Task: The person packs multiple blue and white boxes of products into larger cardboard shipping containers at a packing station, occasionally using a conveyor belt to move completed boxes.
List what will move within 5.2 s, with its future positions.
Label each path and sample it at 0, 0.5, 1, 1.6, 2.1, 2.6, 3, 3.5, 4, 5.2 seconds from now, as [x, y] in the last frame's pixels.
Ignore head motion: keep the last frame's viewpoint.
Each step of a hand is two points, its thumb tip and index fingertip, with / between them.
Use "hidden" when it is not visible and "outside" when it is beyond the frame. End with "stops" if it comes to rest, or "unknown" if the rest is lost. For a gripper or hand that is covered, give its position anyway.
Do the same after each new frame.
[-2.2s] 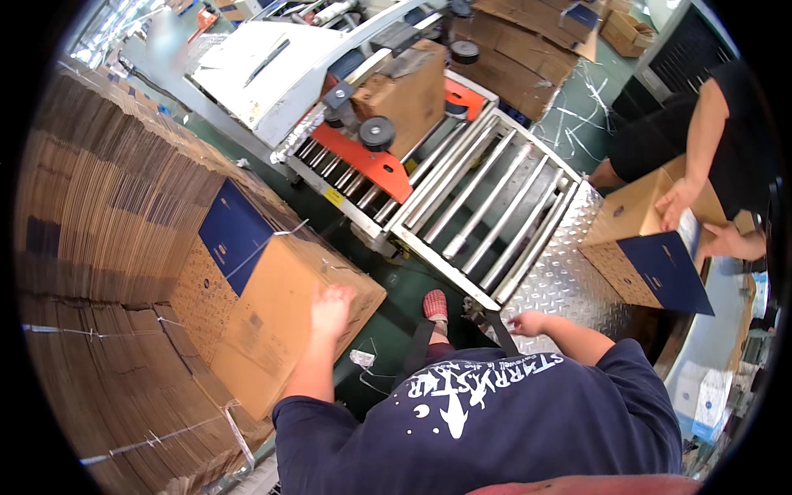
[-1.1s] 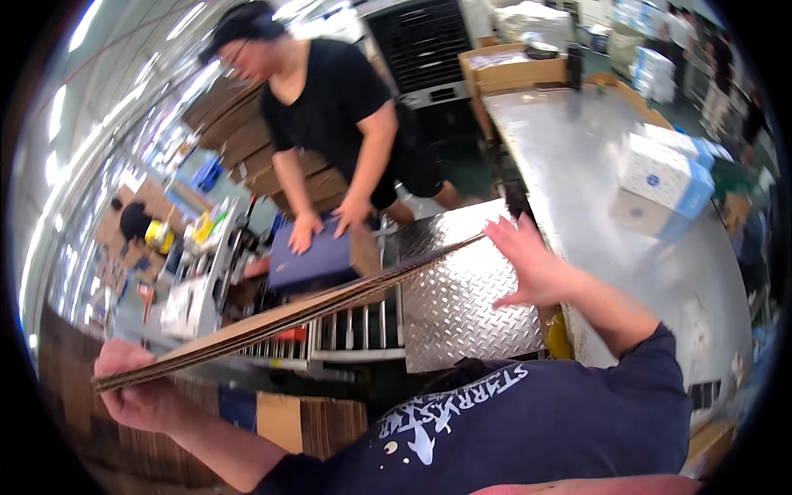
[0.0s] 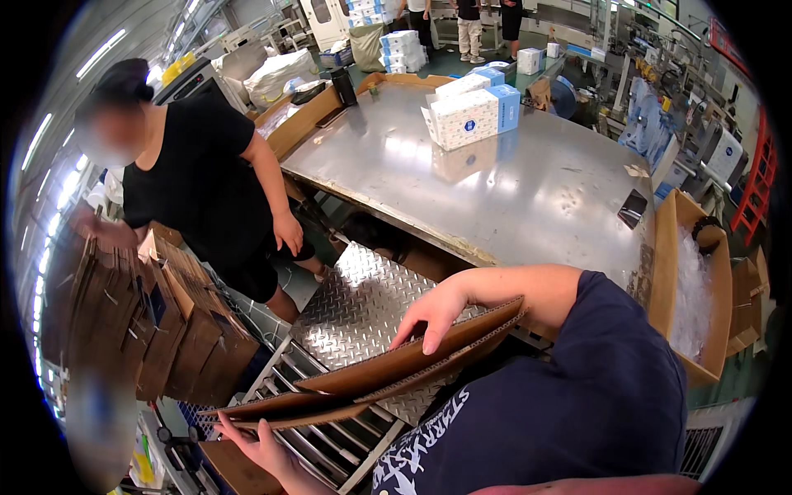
brown and navy cardboard carton: [371, 377] [327, 353] [306, 335] [329, 338] [357, 371] [360, 357] [362, 360] [354, 354] [381, 340] [373, 351]
blue and white tissue pack: hidden hidden hidden hidden hidden hidden hidden hidden [478, 61] [486, 86]
left hand: [263, 424]/[218, 412] [262, 419]/[229, 375] [231, 407]/[214, 406] [347, 453]/[347, 446] [300, 421]/[269, 404] [376, 426]/[381, 423] [346, 409]/[341, 396] [304, 391]/[290, 385] [353, 392]/[317, 388] [340, 380]/[325, 383]
right hand: [430, 357]/[391, 350] [356, 281]/[313, 266] [373, 281]/[361, 278] [359, 340]/[336, 333] [352, 347]/[335, 326] [399, 272]/[388, 275] [390, 314]/[357, 291] [418, 324]/[408, 286] [444, 171]/[436, 157] [480, 122]/[470, 102]

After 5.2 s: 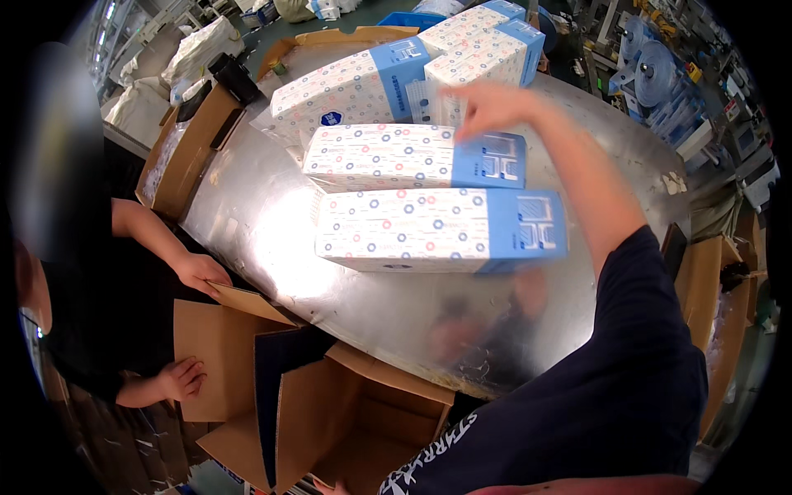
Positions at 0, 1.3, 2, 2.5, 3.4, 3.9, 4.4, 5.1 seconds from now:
blue and white tissue pack: [439, 229] [400, 323] [213, 461] [362, 439] [362, 425] stops
blue and white tissue pack: [415, 156] [450, 277] [295, 342] hidden hidden hidden [387, 435] [387, 435]
blue and white tissue pack: [480, 68] [527, 259] [465, 332] hidden hidden hidden [416, 423] [416, 423]
left hand: [337, 469]/[323, 467] [404, 345]/[393, 315] outside/[310, 476] [356, 448]/[349, 430] [423, 415]/[416, 395] [399, 430]/[390, 417] [392, 449]/[392, 443] [375, 417]/[373, 419]
right hand: [464, 132]/[440, 85] [526, 237]/[504, 221] [497, 458]/[463, 425] [514, 423]/[497, 392] [665, 345]/[661, 347] [712, 294]/[715, 282] [458, 421]/[440, 384] [497, 382]/[496, 349]

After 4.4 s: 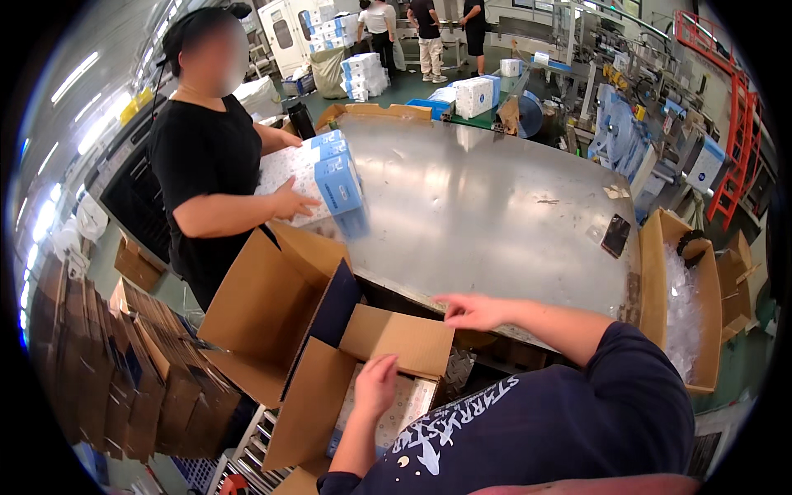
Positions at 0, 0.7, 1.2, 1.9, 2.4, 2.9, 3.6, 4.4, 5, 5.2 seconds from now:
blue and white tissue pack: [476, 95] [476, 95] [476, 95] [449, 120] [431, 134] [434, 142] [431, 143] [433, 137] [456, 191] [442, 233]
blue and white tissue pack: hidden [484, 82] [484, 82] [484, 82] [484, 82] [484, 82] [484, 82] [484, 82] [484, 82] [484, 209]
blue and white tissue pack: hidden hidden hidden hidden hidden [476, 83] [476, 83] [463, 114] [502, 203] [503, 221]
left hand: [396, 367]/[397, 358] [375, 397]/[373, 399] [369, 394]/[356, 401] [370, 412]/[363, 408] [365, 411]/[361, 400] [374, 408]/[367, 403] [353, 389]/[345, 396] [426, 202]/[419, 182] [450, 269]/[441, 242] [425, 274]/[411, 263]
right hand: [452, 324]/[437, 297] [485, 332]/[481, 302] [486, 332]/[480, 302] [419, 164]/[413, 142] [421, 155]/[418, 140] [463, 153]/[458, 128] [427, 183]/[413, 159] [453, 143]/[450, 135] [525, 212]/[517, 211] [512, 224]/[502, 233]

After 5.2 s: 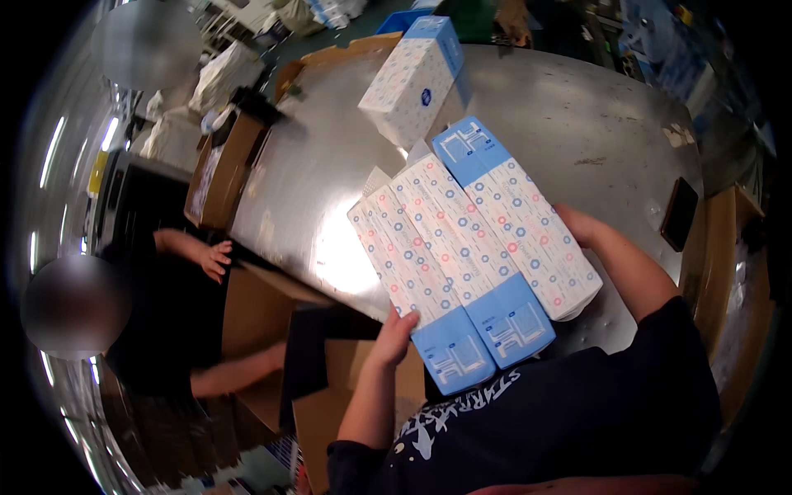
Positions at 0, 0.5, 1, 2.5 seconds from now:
brown and navy cardboard carton: [346, 402] [346, 402] [346, 402] [391, 467]
blue and white tissue pack: [415, 291] [255, 492] [358, 472] [368, 450]
blue and white tissue pack: [470, 260] [333, 341] [390, 469] [385, 454]
blue and white tissue pack: [517, 217] [449, 406] [411, 490] [397, 455]
left hand: [412, 315]/[402, 284] outside/[219, 435] [349, 469]/[335, 460] [413, 476]/[371, 476]
right hand: [532, 216]/[520, 222] [456, 396]/[422, 377] [427, 470]/[410, 456] [336, 440]/[327, 434]

